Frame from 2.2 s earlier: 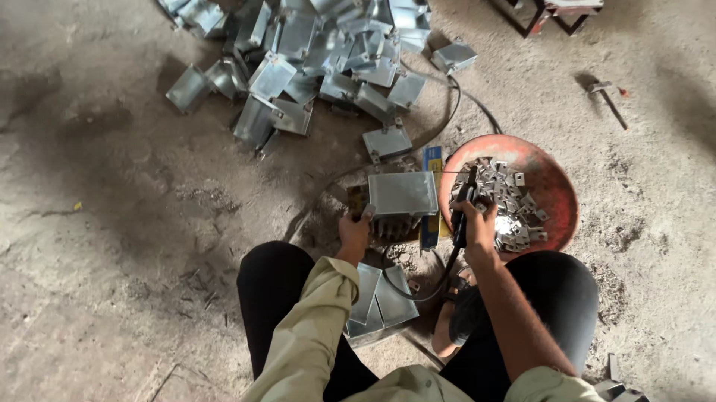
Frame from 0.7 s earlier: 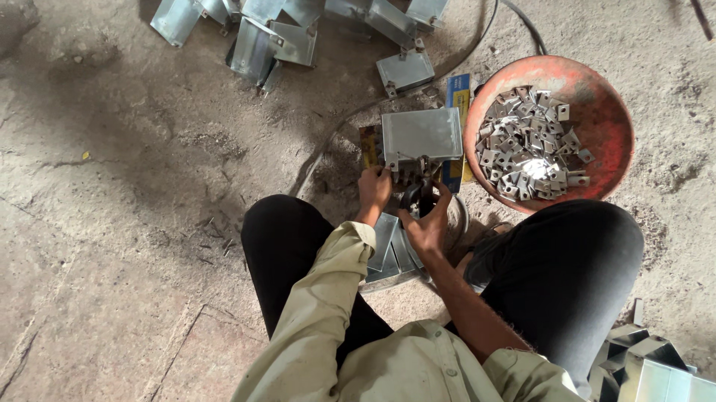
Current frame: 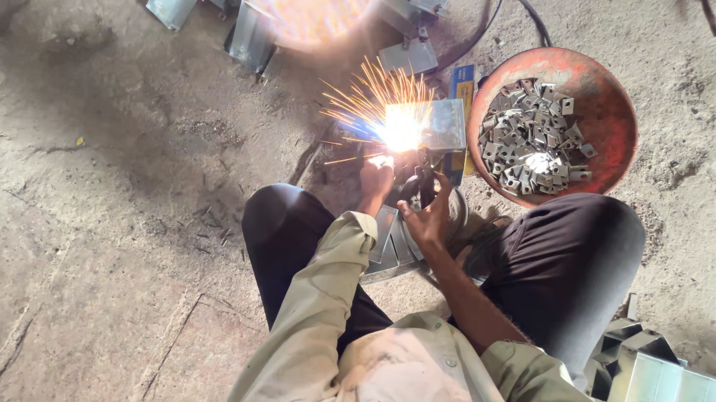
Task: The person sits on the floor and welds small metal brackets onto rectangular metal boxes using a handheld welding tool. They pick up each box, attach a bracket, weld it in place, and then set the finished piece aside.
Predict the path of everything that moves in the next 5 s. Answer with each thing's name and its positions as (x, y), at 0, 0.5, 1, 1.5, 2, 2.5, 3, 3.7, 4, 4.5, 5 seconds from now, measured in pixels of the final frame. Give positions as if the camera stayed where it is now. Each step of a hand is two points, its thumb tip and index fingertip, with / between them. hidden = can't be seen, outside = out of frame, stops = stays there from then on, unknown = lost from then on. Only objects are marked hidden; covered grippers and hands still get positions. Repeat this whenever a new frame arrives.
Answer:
right hand: (400, 203)/(434, 173) (404, 206)/(437, 175) (407, 204)/(442, 180) (404, 202)/(431, 172) (411, 198)/(439, 175) (408, 198)/(430, 169) (422, 198)/(446, 168) (404, 198)/(437, 169) stops

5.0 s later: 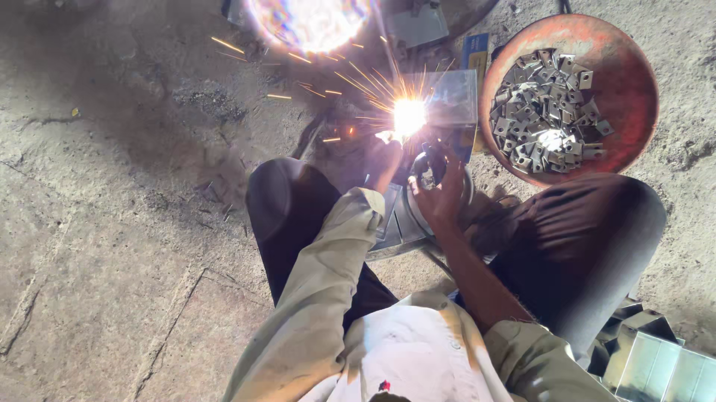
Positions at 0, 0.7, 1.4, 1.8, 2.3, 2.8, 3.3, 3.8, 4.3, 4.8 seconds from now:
black welding electrode holder: (436, 161) (436, 161) (554, 139) (557, 148) (527, 148) (518, 164) (552, 137) (556, 141) (543, 153) (467, 137)
rectangular metal box: (437, 98) (437, 98) (449, 100) (433, 108) (431, 171) (436, 196) (448, 187) (438, 177) (427, 158) (389, 84)
small metal bracket: hidden hidden (406, 131) (396, 143) hidden hidden hidden hidden hidden hidden
left hand: (395, 138)/(393, 141) (394, 139)/(395, 142) (374, 89)/(373, 92) (386, 84)/(379, 82) (412, 151)/(405, 138) (398, 146)/(395, 144) (437, 186)/(441, 183) (443, 194)/(445, 192) (407, 156)/(411, 148) (377, 101)/(374, 94)
right hand: (411, 175)/(442, 146) (416, 174)/(444, 145) (540, 152)/(564, 129) (552, 151)/(575, 131) (534, 142)/(556, 121) (535, 147)/(537, 139) (538, 143)/(559, 123) (541, 147)/(573, 120) (536, 157)/(554, 134) (439, 157)/(476, 119)

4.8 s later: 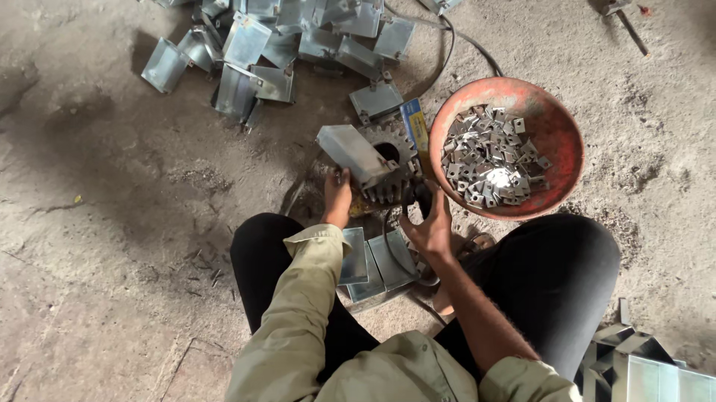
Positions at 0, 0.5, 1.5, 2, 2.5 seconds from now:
black welding electrode holder: (423, 195) (413, 193) (413, 191) (413, 187) (457, 175)
left hand: (346, 171)/(344, 165) (351, 170)/(344, 163) (348, 171)/(336, 163) (347, 168)/(344, 164) (365, 175)/(366, 175)
right hand: (401, 215)/(428, 179) (395, 215)/(416, 179) (396, 214)/(412, 177) (399, 210)/(421, 175) (443, 183)/(475, 164)

